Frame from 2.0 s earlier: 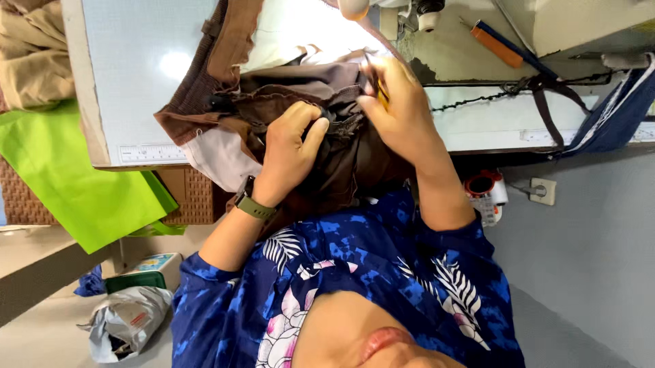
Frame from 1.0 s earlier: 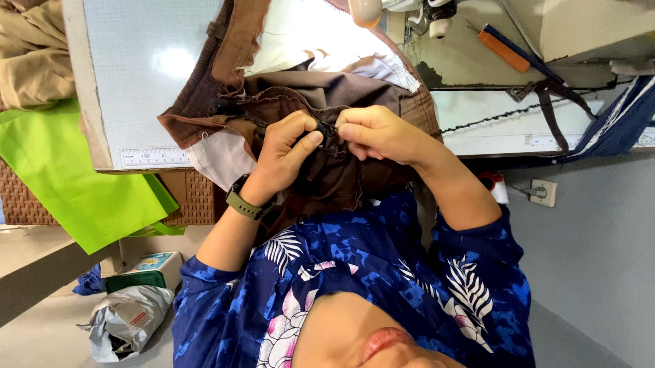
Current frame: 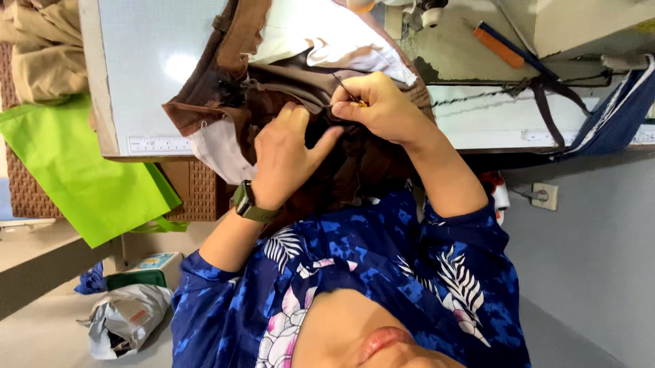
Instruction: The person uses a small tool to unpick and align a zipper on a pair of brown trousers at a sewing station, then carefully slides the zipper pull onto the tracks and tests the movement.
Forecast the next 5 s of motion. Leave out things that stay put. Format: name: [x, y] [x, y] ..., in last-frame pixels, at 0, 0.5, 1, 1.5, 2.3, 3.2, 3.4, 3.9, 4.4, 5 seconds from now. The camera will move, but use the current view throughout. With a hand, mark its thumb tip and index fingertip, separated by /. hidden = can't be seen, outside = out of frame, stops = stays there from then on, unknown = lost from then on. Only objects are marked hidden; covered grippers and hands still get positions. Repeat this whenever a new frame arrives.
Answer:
brown trousers with white pocket lining: [312, 102] [318, 98] [312, 94] [311, 93] [311, 94] [316, 96] [317, 98] [321, 87] [326, 101] [319, 96]
yellow thread snips: [355, 97] [374, 60] [334, 94] [326, 97] [324, 96] [362, 80] [359, 94] [423, 86] [467, 80] [500, 66]
left hand: [329, 131]/[309, 126] [312, 106]/[304, 110] [312, 114]/[304, 115] [311, 116]/[303, 120] [314, 119]/[305, 124] [308, 127]/[299, 128] [311, 130]/[303, 129] [321, 131]/[308, 136] [317, 116]/[301, 106] [290, 153]/[279, 151]
right hand: [336, 110]/[341, 111] [373, 80]/[362, 69] [338, 116]/[333, 109] [334, 113]/[332, 116] [338, 106]/[351, 130] [342, 107]/[342, 97] [340, 102]/[336, 87] [358, 77]/[356, 71] [460, 89]/[468, 64] [332, 131]/[338, 127]

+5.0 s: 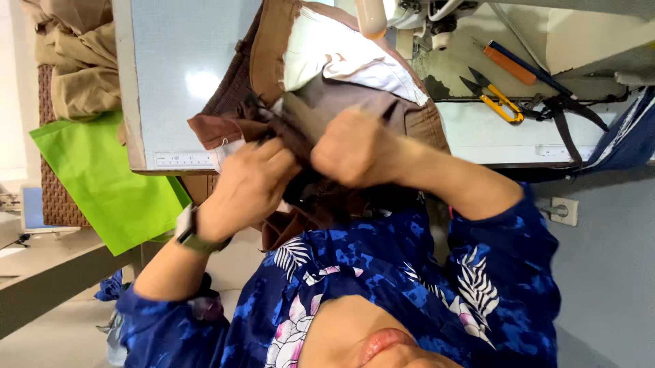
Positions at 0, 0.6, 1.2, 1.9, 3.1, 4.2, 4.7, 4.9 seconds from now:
brown trousers with white pocket lining: [322, 112] [344, 117] [338, 114] [326, 116] [331, 115] [321, 119] stops
orange-handled seam ripper: [510, 63] [510, 63] [488, 66] hidden hidden hidden hidden hidden
left hand: [295, 167]/[284, 165] [320, 118]/[320, 109] [318, 113]/[315, 105] [319, 114]/[315, 106] [326, 125]/[322, 116] [304, 124]/[307, 121] stops
right hand: [335, 145]/[341, 142] [437, 86]/[441, 77] [491, 75]/[490, 68] [364, 118]/[357, 102] [346, 104]/[346, 98] [337, 124]/[328, 99] [335, 117]/[325, 96] [329, 111]/[326, 97]

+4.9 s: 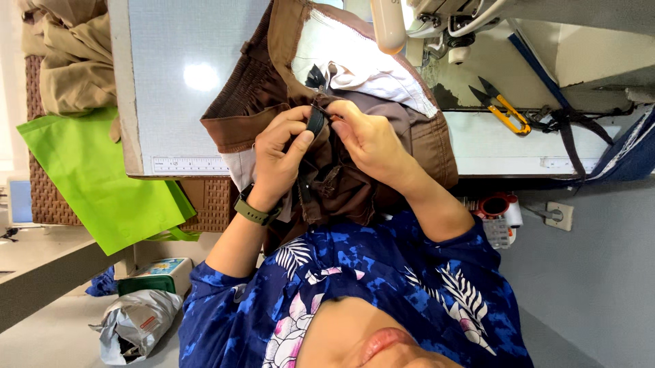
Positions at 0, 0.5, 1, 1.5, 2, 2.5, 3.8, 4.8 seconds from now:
brown trousers with white pocket lining: [327, 128] [331, 137] [326, 138] [321, 131] [321, 128] [322, 133] [336, 154] [334, 135]
left hand: [310, 135]/[312, 133] [312, 138]/[308, 134] [305, 131]/[303, 134] [305, 130]/[303, 131] [306, 129]/[303, 130] [307, 128]/[305, 128] [294, 148]/[284, 116] [292, 101]/[295, 83]
right hand: [335, 123]/[333, 110] [329, 112]/[328, 95] [338, 108]/[339, 88] [338, 129]/[323, 109] [334, 123]/[320, 103] [323, 105]/[321, 93] [344, 123]/[342, 96] [359, 118]/[361, 82]

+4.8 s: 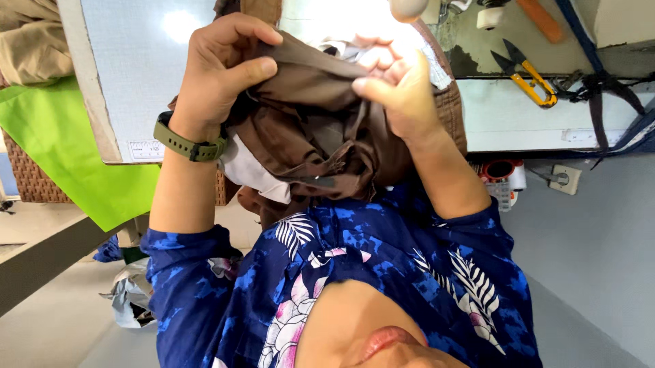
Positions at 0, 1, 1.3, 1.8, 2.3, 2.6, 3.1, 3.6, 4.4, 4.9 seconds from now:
left hand: [274, 67]/[276, 43] [266, 59]/[274, 43] [277, 71]/[278, 49] [275, 63]/[277, 42] [279, 66]/[280, 41] [279, 70]/[281, 44] [279, 83]/[278, 52] [276, 73]/[274, 40] [270, 74]/[278, 47] [277, 87]/[289, 67]
right hand: [357, 85]/[359, 38] [368, 73]/[362, 53] [369, 75]/[361, 55] [367, 76]/[361, 56] [368, 76]/[361, 56] [367, 78]/[360, 57] [368, 99]/[369, 68] [371, 91]/[363, 56] stops

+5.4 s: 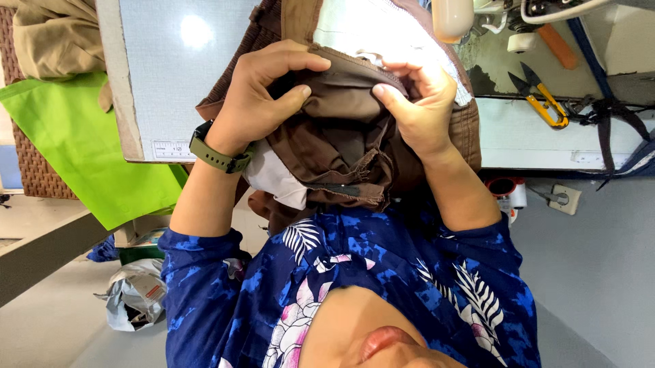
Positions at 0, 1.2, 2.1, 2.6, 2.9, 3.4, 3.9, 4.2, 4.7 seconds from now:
brown trousers with white pocket lining: [338, 114] [336, 115] [350, 116] [345, 126] [335, 123] [328, 129] [328, 129] [343, 127] [352, 129]
left hand: [307, 92]/[323, 65] [311, 84]/[315, 50] [268, 252]/[305, 178] outside outside outside outside [319, 184]/[328, 162] [320, 116]/[334, 101]
right hand: [376, 89]/[389, 64] [375, 91]/[382, 65] [419, 59]/[393, 48] [426, 57]/[395, 45] [430, 55]/[399, 42] [433, 87]/[433, 68] [402, 168]/[409, 154] [368, 170]/[381, 152] [385, 158]/[389, 150]

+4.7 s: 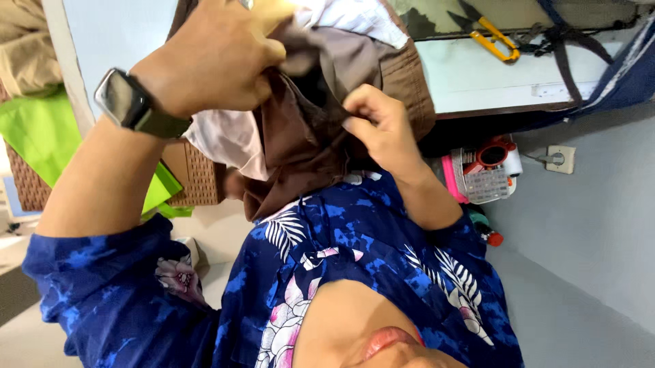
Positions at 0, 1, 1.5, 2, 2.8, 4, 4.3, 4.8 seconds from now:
brown trousers with white pocket lining: [307, 97] [188, 116] [287, 138] [312, 101] [331, 117] [313, 119] [319, 114] [320, 111]
left hand: [263, 82]/[276, 65] [159, 206]/[148, 201] [158, 162]/[147, 149] [210, 47]/[200, 29] [308, 126]/[305, 100] [330, 101]/[332, 96] [317, 84]/[319, 65] [297, 106]/[291, 87]

